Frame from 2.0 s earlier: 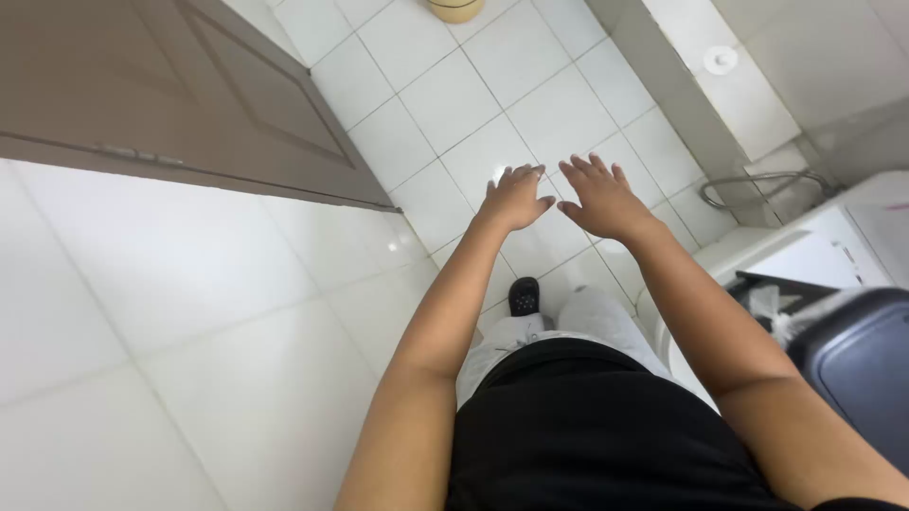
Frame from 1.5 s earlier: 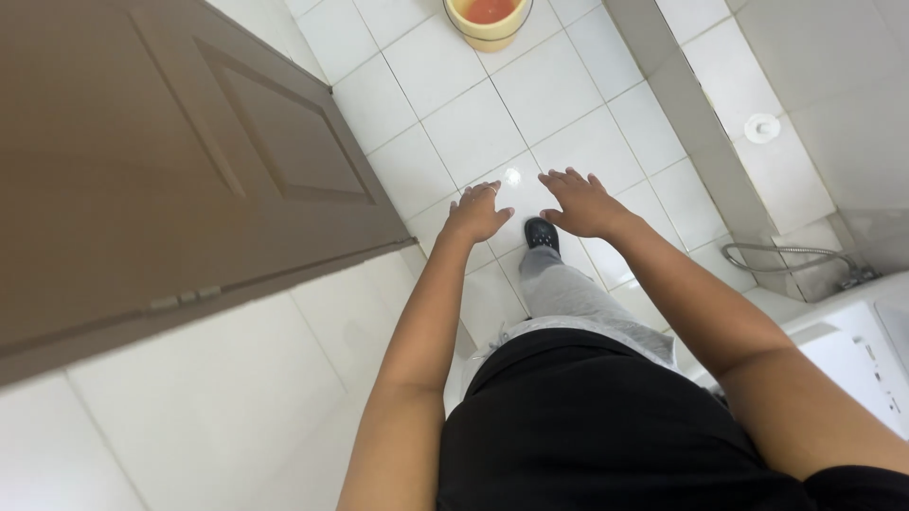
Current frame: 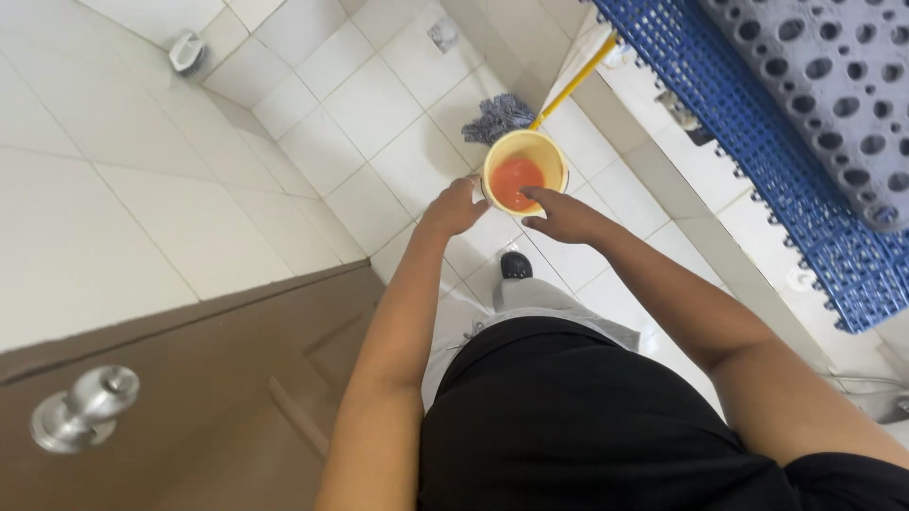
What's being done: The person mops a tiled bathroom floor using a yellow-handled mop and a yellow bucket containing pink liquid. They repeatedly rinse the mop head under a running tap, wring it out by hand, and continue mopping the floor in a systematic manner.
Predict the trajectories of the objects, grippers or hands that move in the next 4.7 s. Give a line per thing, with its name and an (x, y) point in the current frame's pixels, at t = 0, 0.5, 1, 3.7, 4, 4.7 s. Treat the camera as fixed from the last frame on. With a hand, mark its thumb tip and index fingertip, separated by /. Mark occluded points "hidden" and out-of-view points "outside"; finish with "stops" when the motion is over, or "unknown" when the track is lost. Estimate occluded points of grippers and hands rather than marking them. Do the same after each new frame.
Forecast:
yellow-handled mop with blue-white head: (547, 112) (547, 112) (547, 112) hidden hidden outside
left hand: (490, 209)/(477, 179) (468, 134)/(460, 109) (465, 103)/(464, 80) outside outside outside
right hand: (524, 225)/(523, 193) (497, 176)/(504, 152) (504, 118)/(512, 94) unknown

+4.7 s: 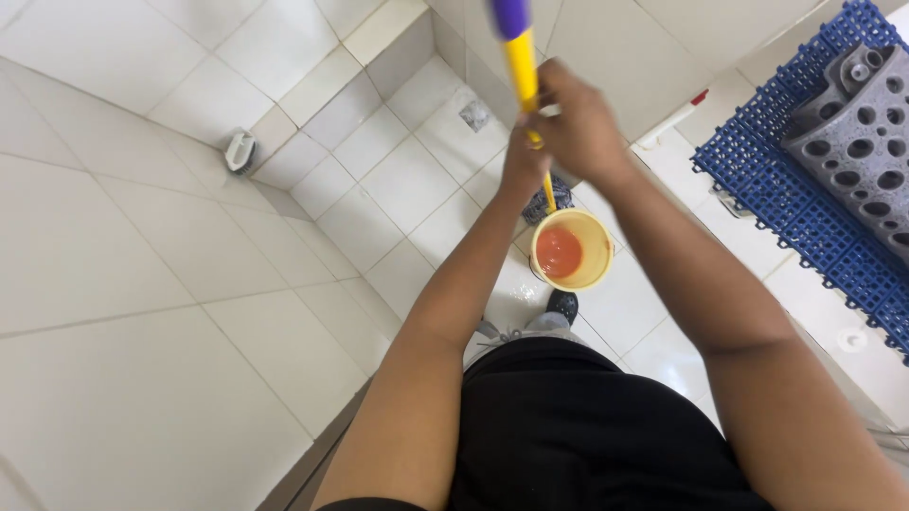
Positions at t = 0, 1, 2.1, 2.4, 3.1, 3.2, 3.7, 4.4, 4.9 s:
yellow-handled mop with blue-white head: (538, 149) (380, 87) (451, 31) (532, 51) (498, 188) (491, 191) (498, 210) (499, 202) (494, 157)
left hand: (553, 128)/(538, 103) (391, 60)/(390, 73) (464, 31)/(455, 38) (526, 77)/(522, 57) (529, 263)/(534, 247) (521, 272)/(524, 255) (532, 303)/(541, 289) (473, 174)/(481, 155) (481, 152)/(488, 127)
right hand: (523, 114)/(539, 88) (432, 18)/outside outside (479, 77)/(477, 49) (605, 369)/(619, 386) (596, 386)/(610, 398) (532, 302)/(553, 314) (549, 369)/(563, 382) (506, 201)/(518, 218)

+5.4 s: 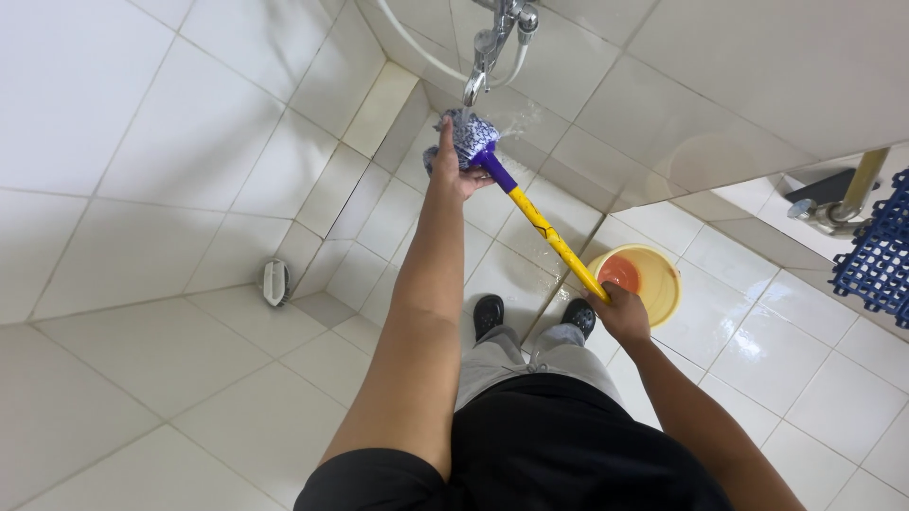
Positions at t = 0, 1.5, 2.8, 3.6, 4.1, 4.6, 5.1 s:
yellow-handled mop with blue-white head: (537, 219) (503, 225) (472, 219) (475, 214) (459, 211) (438, 187) (457, 197)
left hand: (448, 121)/(463, 148) (457, 150)/(439, 154) (408, 118)/(422, 121) (413, 112)/(423, 112) (401, 122)/(405, 120) (406, 140)/(375, 112) (425, 119)/(406, 115)
right hand: (583, 291)/(597, 300) (482, 129)/(507, 131) (433, 110)/(432, 108) (447, 110)/(460, 101) (429, 114)/(433, 122) (447, 85)/(441, 99) (437, 93)/(435, 102)

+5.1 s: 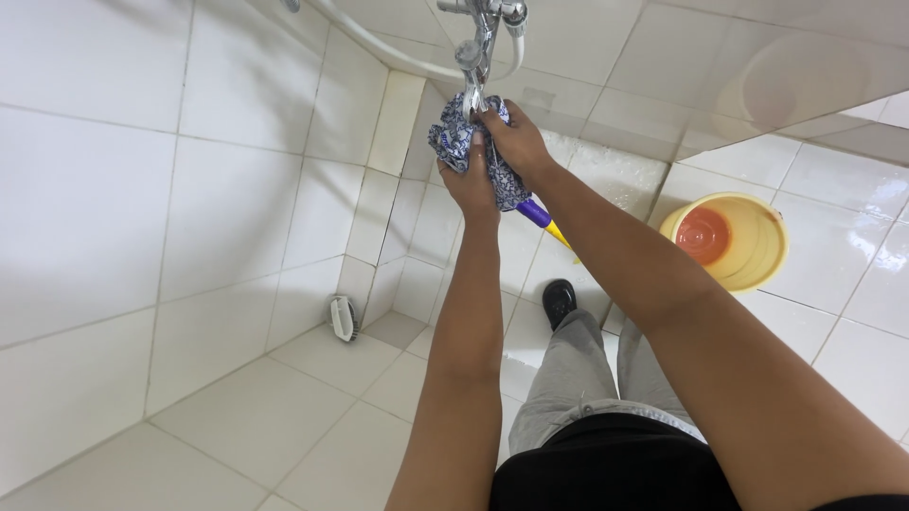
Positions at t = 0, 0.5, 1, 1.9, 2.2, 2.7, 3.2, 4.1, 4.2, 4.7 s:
yellow-handled mop with blue-white head: (525, 207) (528, 223) (541, 233) (539, 242) (535, 240) (533, 240) (546, 222) (481, 168) (480, 169) (534, 229)
chrome mixer tap: (477, 43) (477, 43) (489, 47) (466, 83) stops
left hand: (476, 136)/(453, 134) (469, 166)/(452, 154) (468, 173)/(452, 164) (502, 173)/(441, 140) (502, 167)/(485, 154) (483, 163)/(474, 167) (461, 144)/(456, 140) (449, 170)/(455, 165) (449, 169)/(458, 164) (465, 158)/(462, 147)
right hand: (485, 106)/(482, 113) (477, 124)/(490, 109) (469, 70)/(473, 96) (497, 150)/(492, 155) (498, 150)/(492, 160) (491, 152)/(492, 168) (503, 205)/(514, 138) (486, 136)/(506, 158) (487, 135)/(506, 158) (493, 145)/(502, 143)

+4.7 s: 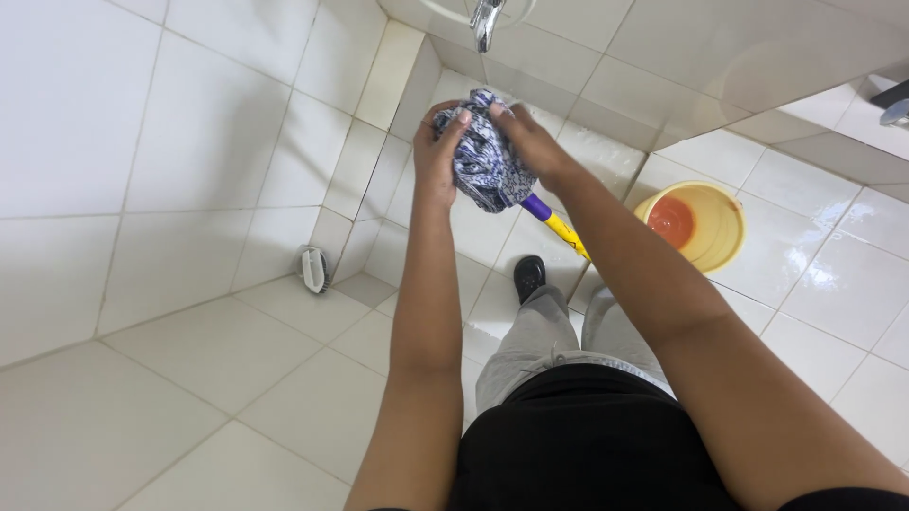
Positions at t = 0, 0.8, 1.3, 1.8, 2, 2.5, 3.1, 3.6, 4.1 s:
yellow-handled mop with blue-white head: (528, 202) (530, 196) (482, 131) (528, 197) (534, 208) (493, 143) (518, 202) (525, 210) (530, 211)
left hand: (467, 116)/(463, 104) (485, 114)/(463, 98) (464, 122)/(468, 128) (476, 117)/(449, 98) (463, 108)/(448, 107) (462, 100)/(458, 108) (415, 148)/(445, 130) (438, 147)/(472, 130) (469, 122)/(478, 138)
right hand: (497, 106)/(505, 106) (522, 84)/(514, 109) (468, 114)/(497, 114) (482, 102)/(503, 104) (494, 160)/(524, 92) (479, 180)/(525, 121) (482, 180)/(508, 120) (472, 112)/(485, 110) (485, 113)/(494, 122)

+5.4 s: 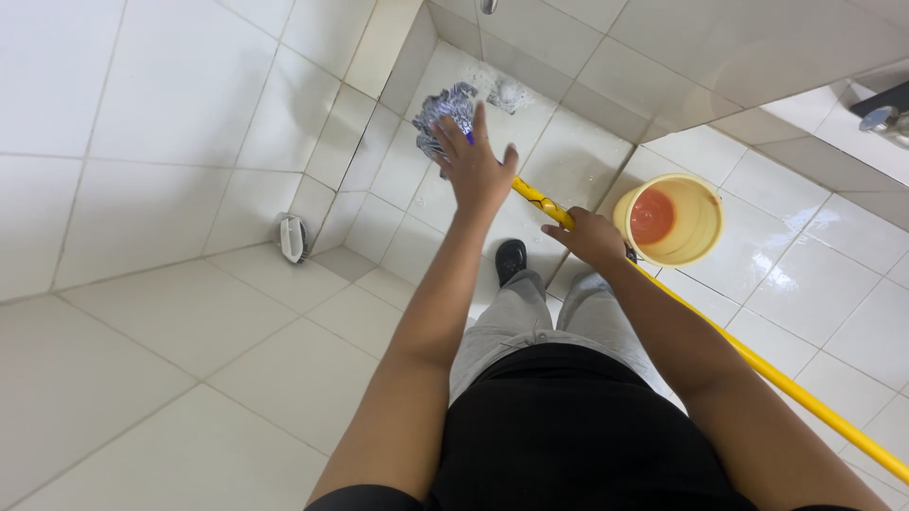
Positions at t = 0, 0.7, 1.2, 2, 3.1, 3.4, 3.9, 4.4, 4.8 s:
yellow-handled mop with blue-white head: (561, 217) (644, 283) (609, 280) (551, 218) (533, 212) (530, 137) (535, 101) (526, 135) (574, 106)
left hand: (507, 142)/(470, 102) (583, 237)/(603, 206) (503, 233)/(508, 227) (530, 221)/(542, 177) (503, 203)/(505, 193) (549, 157)/(554, 148) (586, 162)/(583, 132) (575, 184)/(575, 160) (611, 161)/(615, 141)
right hand: (544, 231)/(567, 229) (592, 252)/(599, 237) (689, 325)/(724, 294) (587, 237)/(568, 213) (594, 248)/(603, 239) (630, 223)/(640, 221) (634, 208)/(645, 206) (633, 235)/(639, 231) (661, 228)/(664, 231)

